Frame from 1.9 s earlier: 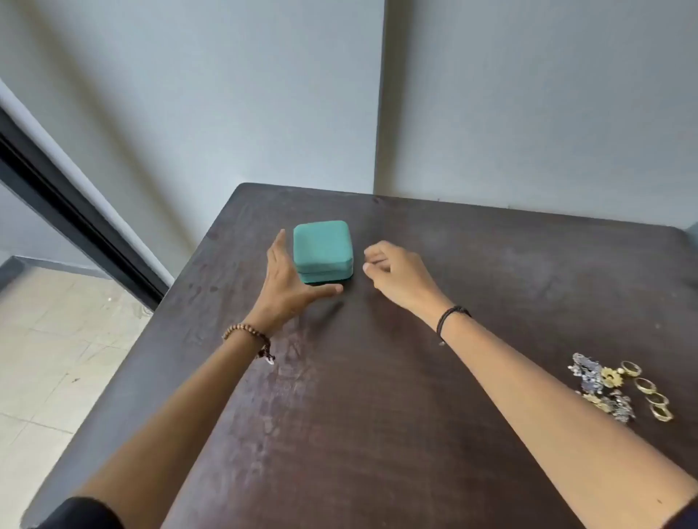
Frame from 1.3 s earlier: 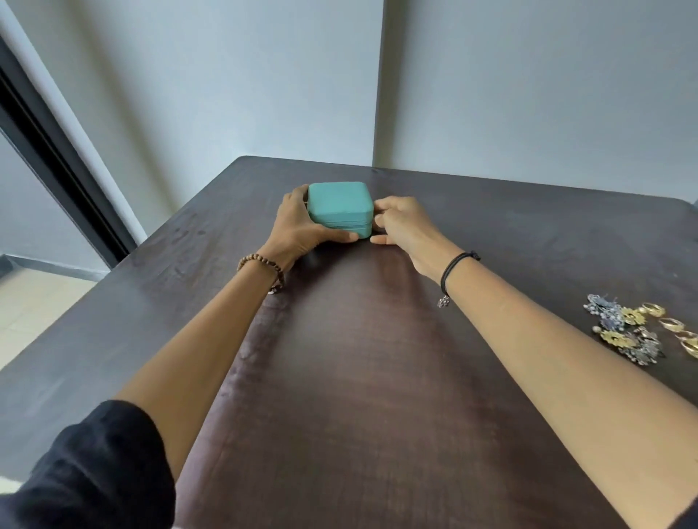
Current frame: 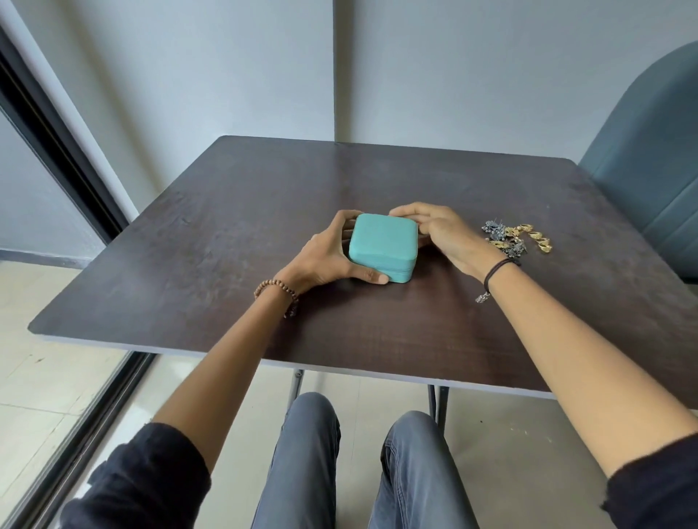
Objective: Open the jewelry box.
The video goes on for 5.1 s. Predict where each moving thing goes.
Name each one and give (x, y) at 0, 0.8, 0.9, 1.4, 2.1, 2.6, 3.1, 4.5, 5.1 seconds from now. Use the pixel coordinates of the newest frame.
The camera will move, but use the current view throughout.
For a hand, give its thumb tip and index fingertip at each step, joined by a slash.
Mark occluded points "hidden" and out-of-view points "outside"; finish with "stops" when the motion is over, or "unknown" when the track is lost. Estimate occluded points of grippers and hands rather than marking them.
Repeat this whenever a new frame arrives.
teal jewelry box: (384, 247) (375, 258) (368, 258) (351, 261) (323, 260) (341, 300) (353, 248) (343, 279) (336, 277)
left hand: (386, 281)/(368, 220) (371, 294)/(362, 230) (367, 295)/(356, 231) (355, 296)/(336, 232) (334, 306)/(316, 237) (335, 304)/(317, 262) (321, 303)/(304, 282) (334, 305)/(295, 224) (318, 299)/(291, 222)
right hand: (422, 231)/(392, 219) (416, 229)/(408, 240) (413, 233)/(408, 240) (392, 287)/(390, 291) (335, 288)/(329, 284) (298, 284)/(298, 287) (279, 279)/(285, 275) (297, 296)/(296, 290) (292, 291)/(290, 285)

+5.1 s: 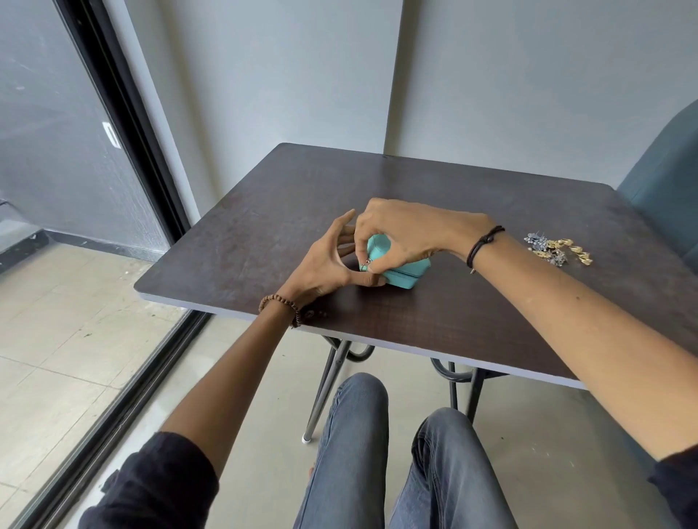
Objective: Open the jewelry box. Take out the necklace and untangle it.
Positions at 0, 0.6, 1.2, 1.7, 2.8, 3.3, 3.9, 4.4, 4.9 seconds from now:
teal jewelry box: (399, 265) (389, 255) (392, 254) (339, 239) (318, 219) stops
left hand: (380, 285)/(357, 218) (378, 283)/(331, 212) (383, 284)/(350, 215) (334, 274)/(319, 219) (328, 258)/(304, 208) (328, 258)/(301, 207) (332, 260)/(292, 193) (333, 258)/(297, 201) (333, 260)/(301, 192)
right hand: (364, 273)/(362, 267) (348, 234)/(352, 231) (371, 219)/(382, 223) (356, 265)/(354, 220) (341, 199)/(342, 205) (333, 201)/(333, 209) (327, 206)/(331, 214) (330, 203)/(327, 208) (324, 184)/(321, 193)

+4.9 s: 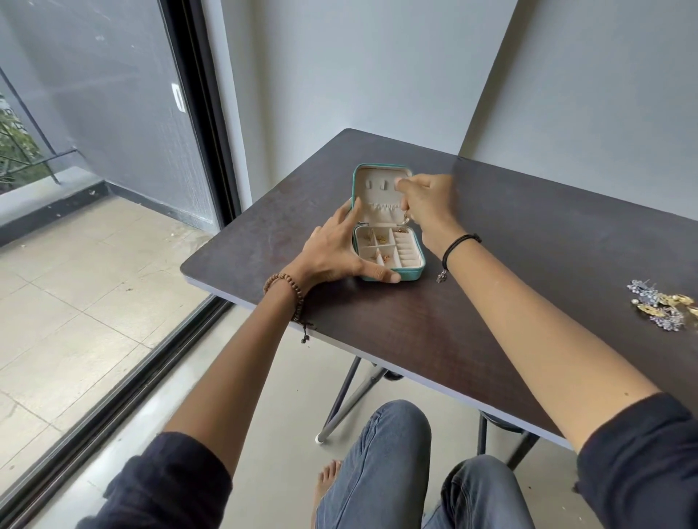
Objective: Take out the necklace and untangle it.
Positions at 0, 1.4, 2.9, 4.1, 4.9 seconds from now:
thin necklace with small dark pendant: (401, 218) (498, 287) (613, 319) (572, 318) (646, 268)
left hand: (399, 276)/(373, 191) (505, 269)/(498, 269) outside/(677, 206) (586, 257)/(579, 254) outside/(689, 191)
right hand: (399, 186)/(395, 195) (517, 204)/(507, 215) (668, 236)/(691, 242) (598, 250)/(592, 266) outside

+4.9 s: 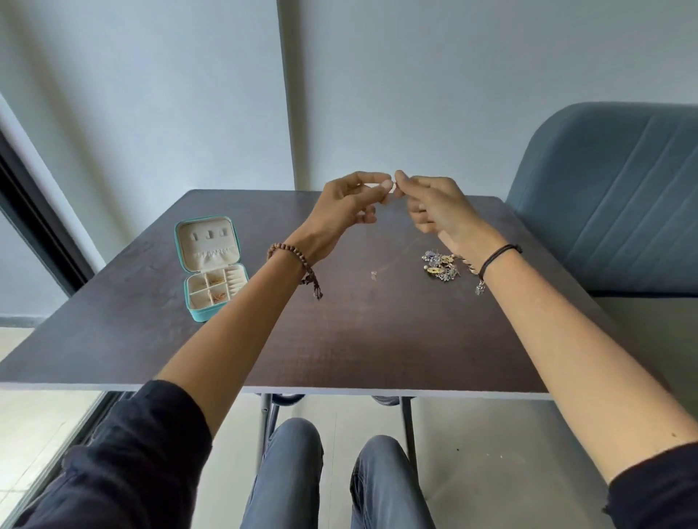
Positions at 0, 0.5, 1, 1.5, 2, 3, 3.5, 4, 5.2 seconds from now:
thin necklace with small dark pendant: (384, 245) (390, 227) (399, 234) (410, 293) (420, 291) (396, 293) (388, 289) (383, 292) (383, 292)
left hand: (389, 188)/(388, 188) (354, 242)/(351, 251) (360, 272)/(359, 279) (405, 276)/(387, 248) (408, 238)/(402, 249) (387, 245)/(381, 257) (372, 250)/(370, 247) (318, 252)/(320, 248) (190, 283)/(193, 276)
right hand: (397, 172)/(394, 196) (425, 138)/(419, 155) (426, 165)/(419, 178) (386, 228)/(389, 240) (396, 218)/(406, 237) (391, 239)/(390, 250) (395, 243)/(391, 243) (321, 253)/(321, 252) (230, 271)/(220, 271)

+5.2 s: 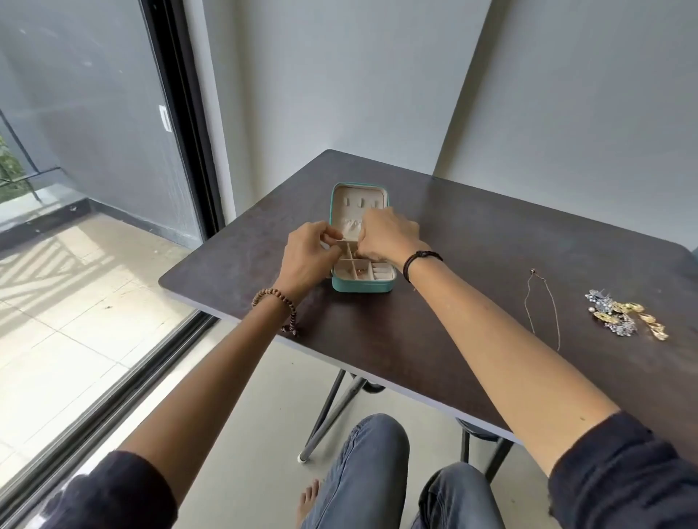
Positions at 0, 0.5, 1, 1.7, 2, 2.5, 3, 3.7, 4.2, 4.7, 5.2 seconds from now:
necklace with gold heart pendant: (351, 255) (354, 241) (399, 226) (534, 253) (563, 260) (576, 285) (579, 289) (543, 317) (549, 326) (562, 303) (524, 319)
left hand: (336, 247)/(339, 241) (332, 231)/(344, 222) (389, 192)/(397, 214) (488, 214)/(482, 209) (505, 202)/(503, 193) (518, 207)/(516, 193) (547, 214)/(547, 208) (557, 221)/(538, 233) (569, 216)/(543, 249) (545, 252)/(517, 265) (512, 258)/(506, 257)
right hand: (377, 247)/(370, 245) (373, 226)/(373, 236) (415, 185)/(411, 188) (539, 226)/(532, 233) (558, 246)/(547, 252) (563, 256)/(556, 257) (547, 264)/(538, 262) (562, 252)/(560, 255) (561, 238)/(548, 245) (586, 192)/(584, 217) (527, 226)/(524, 243)

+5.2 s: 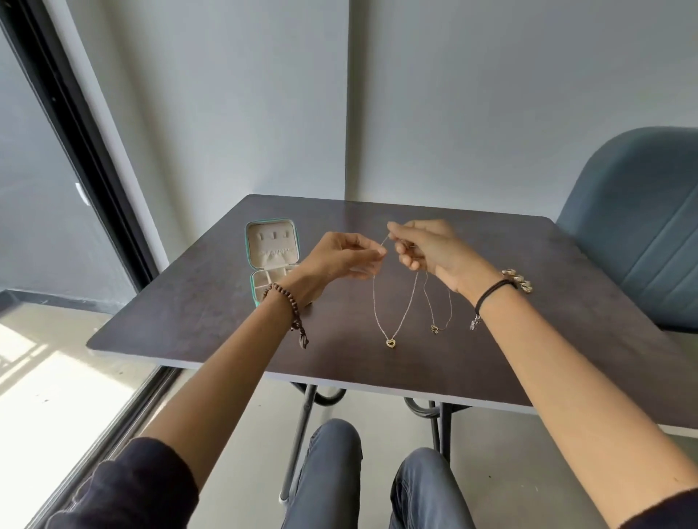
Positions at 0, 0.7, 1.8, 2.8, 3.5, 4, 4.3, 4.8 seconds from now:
tangled rose-gold chain necklace: hidden (279, 296) (279, 283) (289, 263) (355, 260) (370, 258) (378, 256) (373, 261)
left hand: (384, 253)/(382, 253) (369, 261)/(373, 258) (260, 280)/(267, 274) (276, 249)/(287, 257) (340, 266)/(341, 267) (357, 239)/(360, 244) (363, 237)/(366, 240) (356, 215)/(361, 216)
right hand: (388, 226)/(391, 240) (382, 253)/(381, 250) (277, 283)/(279, 280) (282, 253)/(286, 263) (347, 242)/(347, 254) (372, 244)/(371, 250) (378, 242)/(382, 245) (379, 255)/(381, 245)

